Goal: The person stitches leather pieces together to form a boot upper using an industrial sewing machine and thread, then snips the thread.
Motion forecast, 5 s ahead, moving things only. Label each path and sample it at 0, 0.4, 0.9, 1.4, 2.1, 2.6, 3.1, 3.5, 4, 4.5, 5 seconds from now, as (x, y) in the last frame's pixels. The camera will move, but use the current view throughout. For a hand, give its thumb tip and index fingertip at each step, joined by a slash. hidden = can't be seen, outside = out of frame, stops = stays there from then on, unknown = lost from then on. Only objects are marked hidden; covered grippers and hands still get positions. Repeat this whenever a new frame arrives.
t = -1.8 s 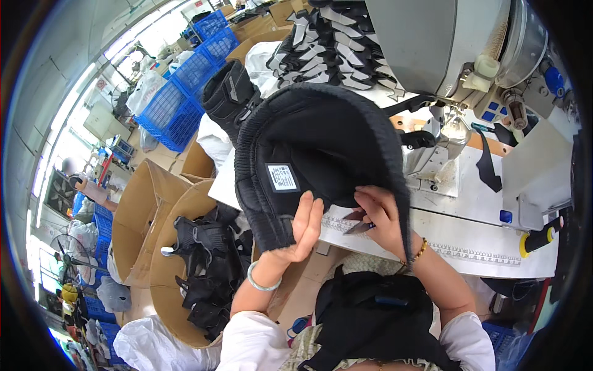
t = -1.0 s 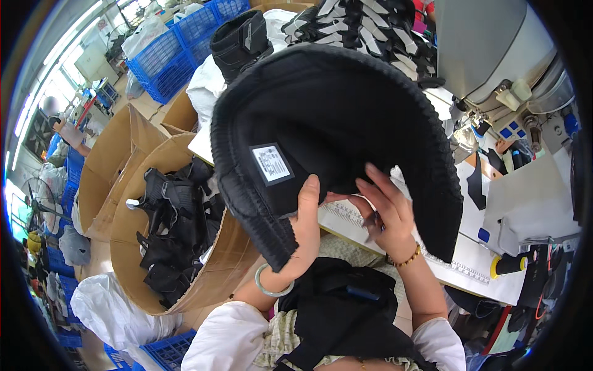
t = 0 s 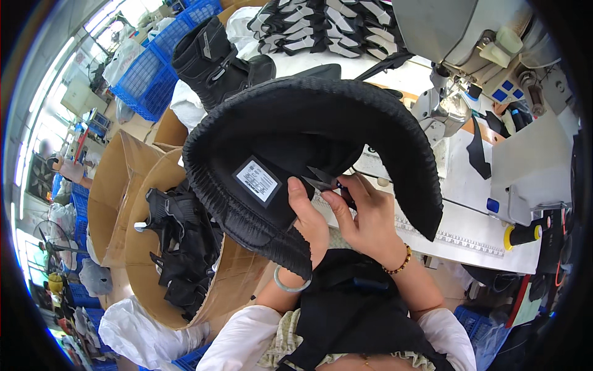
black leather boot upper: (306, 153) (308, 156) (313, 155) (312, 152) (279, 127) (288, 124) (350, 175) (385, 262) (396, 257) (407, 257) (409, 268)
blue thread snips: (336, 186) (343, 187) (342, 183) (342, 184) (453, 216) (481, 231) stops
left hand: (297, 176)/(322, 162) (291, 174)/(316, 161) (302, 173)/(333, 173) (297, 174)/(322, 169) (257, 161)/(266, 154) (279, 165)/(303, 175) (286, 279)/(202, 249) (388, 242)/(378, 212) (413, 165)/(400, 179) (416, 181)/(412, 175) (428, 207)/(422, 195)
right hand: (329, 197)/(342, 181) (334, 197)/(342, 182) (331, 194)/(345, 183) (331, 197)/(339, 189) (442, 214)/(451, 205) (328, 273)/(347, 214) (376, 203)/(365, 178) (427, 213)/(422, 178) (452, 153)/(441, 178) (485, 158)/(464, 187) (492, 179)/(468, 204)

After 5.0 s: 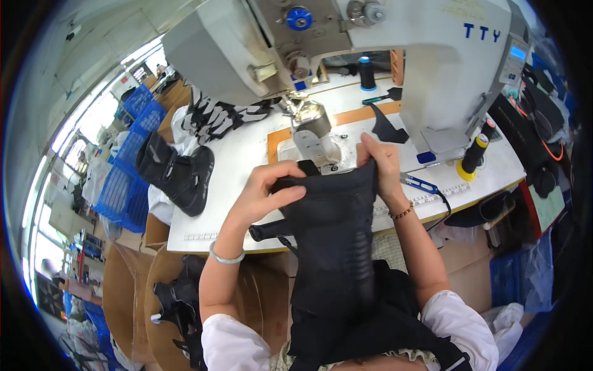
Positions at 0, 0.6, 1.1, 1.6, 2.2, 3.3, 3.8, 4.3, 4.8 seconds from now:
black leather boot upper: (332, 243) (321, 239) (325, 240) (326, 238) (335, 237) (335, 224) (334, 215) (338, 226) (339, 232)
left hand: (303, 189)/(301, 184) (278, 195)/(279, 185) (320, 202)/(316, 191) (327, 193)/(323, 191) (307, 191)/(310, 177) (288, 174)/(300, 163) (278, 180)/(290, 157) (286, 199)/(304, 164) (301, 201)/(306, 171)
right hand: (367, 137)/(365, 169) (343, 142)/(343, 170) (345, 144)/(346, 173) (349, 145)/(348, 168) (378, 139)/(372, 173) (353, 139)/(360, 165) (366, 124)/(373, 151) (375, 131)/(380, 157) (373, 132)/(357, 162)

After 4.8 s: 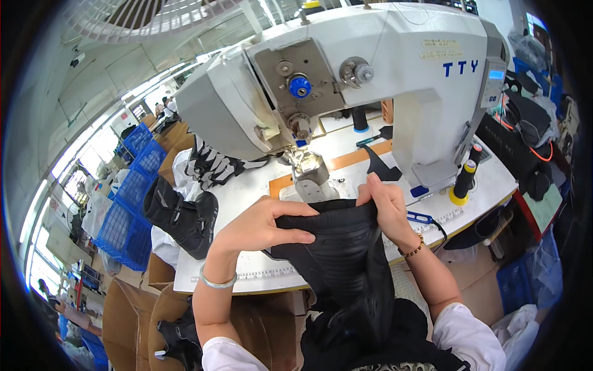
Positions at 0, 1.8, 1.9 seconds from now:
left hand: (309, 245)/(313, 218) (283, 238)/(299, 225) (283, 238)/(299, 224)
right hand: (369, 180)/(357, 207) (340, 205)/(339, 215) (341, 205)/(339, 214)

